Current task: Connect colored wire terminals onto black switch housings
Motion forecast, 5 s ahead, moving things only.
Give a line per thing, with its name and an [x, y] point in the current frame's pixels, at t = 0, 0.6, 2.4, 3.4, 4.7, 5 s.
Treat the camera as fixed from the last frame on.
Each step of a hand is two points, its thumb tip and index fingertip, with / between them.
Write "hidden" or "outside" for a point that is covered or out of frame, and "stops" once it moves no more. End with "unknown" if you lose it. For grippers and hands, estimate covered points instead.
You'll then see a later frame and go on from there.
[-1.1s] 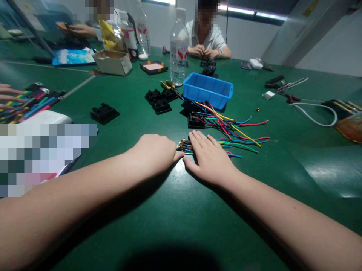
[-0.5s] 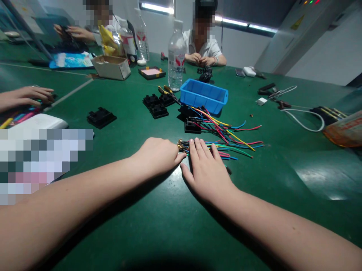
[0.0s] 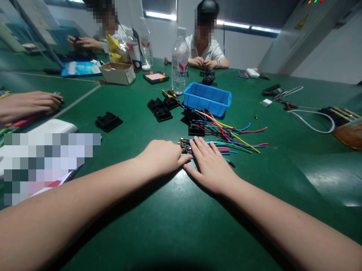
black switch housing: [163, 114] [165, 113] [159, 135] [159, 135] [174, 179] [176, 175]
black switch housing: [109, 122] [109, 122] hidden hidden [130, 139] [130, 139]
black switch housing: [170, 102] [170, 102] [170, 102] hidden [164, 117] [164, 117]
left hand: [191, 155]/[173, 160] [167, 128]/[165, 115] unknown

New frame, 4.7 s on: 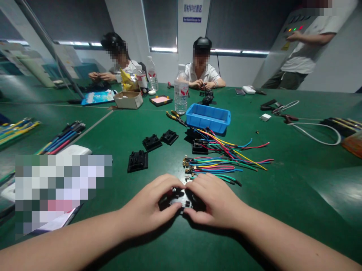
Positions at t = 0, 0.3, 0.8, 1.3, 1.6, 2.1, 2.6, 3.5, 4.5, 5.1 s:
black switch housing: [181, 201] [182, 197] [185, 196] [185, 204] [185, 193] [186, 191] [185, 194] [186, 201] [187, 200] [189, 202]
left hand: [179, 201]/[185, 191] [180, 200]/[183, 187] [181, 207]/[183, 187] [174, 199]/[182, 192] [176, 200]/[174, 200] [178, 198]/[183, 182] [177, 199]/[182, 187] [178, 206]/[183, 193] stops
right hand: [186, 212]/[185, 195] [189, 205]/[187, 191] [189, 205]/[189, 189] [194, 193]/[196, 197] [190, 212]/[195, 206] [192, 199]/[190, 193] [193, 199]/[190, 195] [195, 199]/[197, 205] [194, 199]/[198, 206] [206, 177]/[205, 178]

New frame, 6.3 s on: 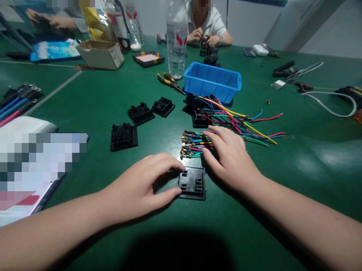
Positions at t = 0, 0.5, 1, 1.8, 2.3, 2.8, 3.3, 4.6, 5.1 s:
thin red and black terminal wire: hidden hidden [197, 135] [194, 135] [190, 133] [192, 131] [192, 131] [188, 145] [185, 154]
left hand: [179, 188]/[184, 172] [178, 188]/[183, 174] [180, 188]/[184, 173] [180, 187]/[185, 172] [179, 188]/[184, 173] [177, 178]/[182, 169] [175, 170]/[177, 162] [174, 168]/[176, 148] [172, 166]/[177, 159]
right hand: [204, 149]/[202, 135] [202, 150]/[201, 134] [201, 150]/[203, 142] [204, 148]/[204, 139] [207, 148]/[204, 131] [216, 140]/[209, 125] [218, 138]/[213, 120] [212, 154]/[196, 149] [203, 161]/[191, 158]

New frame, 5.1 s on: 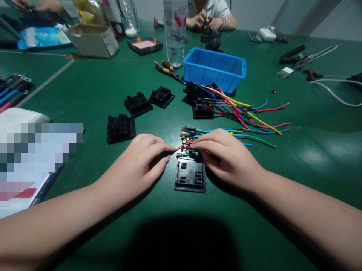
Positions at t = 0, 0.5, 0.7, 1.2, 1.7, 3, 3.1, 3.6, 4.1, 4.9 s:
black switch housing: [190, 175] [190, 175] [190, 175] [190, 175] [190, 175] [186, 164] stops
thin red and black terminal wire: [184, 145] [182, 147] [184, 145] [187, 158] [190, 166] [188, 166] stops
left hand: [172, 158]/[176, 151] [171, 151]/[170, 152] [170, 153]/[171, 152] [170, 172]/[182, 173] [172, 177]/[187, 178] [175, 171]/[180, 160] [175, 171]/[179, 160] [175, 170]/[181, 158] [164, 165]/[178, 170] [169, 168]/[181, 166]
right hand: [203, 153]/[190, 149] [205, 152]/[191, 150] [206, 152]/[192, 151] [199, 170]/[191, 164] [199, 172]/[193, 170] [201, 172]/[194, 169] [201, 173]/[194, 169] [200, 174]/[193, 171] stops

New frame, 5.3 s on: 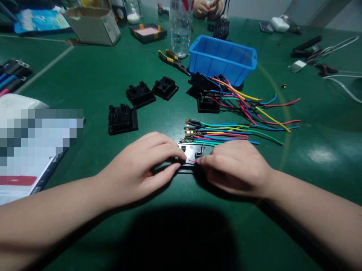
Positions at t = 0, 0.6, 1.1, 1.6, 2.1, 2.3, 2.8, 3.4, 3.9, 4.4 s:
left hand: [177, 163]/[186, 161] [177, 164]/[185, 162] [176, 162]/[185, 162] [167, 159]/[182, 165] [167, 159]/[182, 164] [166, 159]/[182, 164] [166, 155]/[181, 164] [166, 154]/[180, 164] [167, 154]/[179, 163] [168, 159]/[182, 163]
right hand: [205, 168]/[202, 171] [207, 169]/[207, 175] [206, 168]/[206, 175] [207, 172]/[196, 167] [207, 172]/[192, 166] stops

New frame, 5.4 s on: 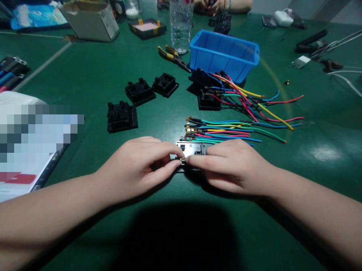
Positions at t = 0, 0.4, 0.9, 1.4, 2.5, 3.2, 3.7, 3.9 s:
thin red and black terminal wire: [187, 160] [190, 161] [192, 161] [191, 162] [192, 163] [193, 164] [194, 162] [194, 160]
left hand: [178, 163]/[182, 158] [178, 165]/[184, 161] [181, 170]/[185, 169] [176, 169]/[176, 174] [176, 168]/[188, 165] stops
right hand: [204, 171]/[185, 165] [204, 171]/[193, 164] [204, 172]/[195, 166] [203, 169]/[200, 165] [204, 171]/[199, 172] [208, 170]/[205, 175] [207, 166]/[203, 168] [207, 163]/[204, 165]

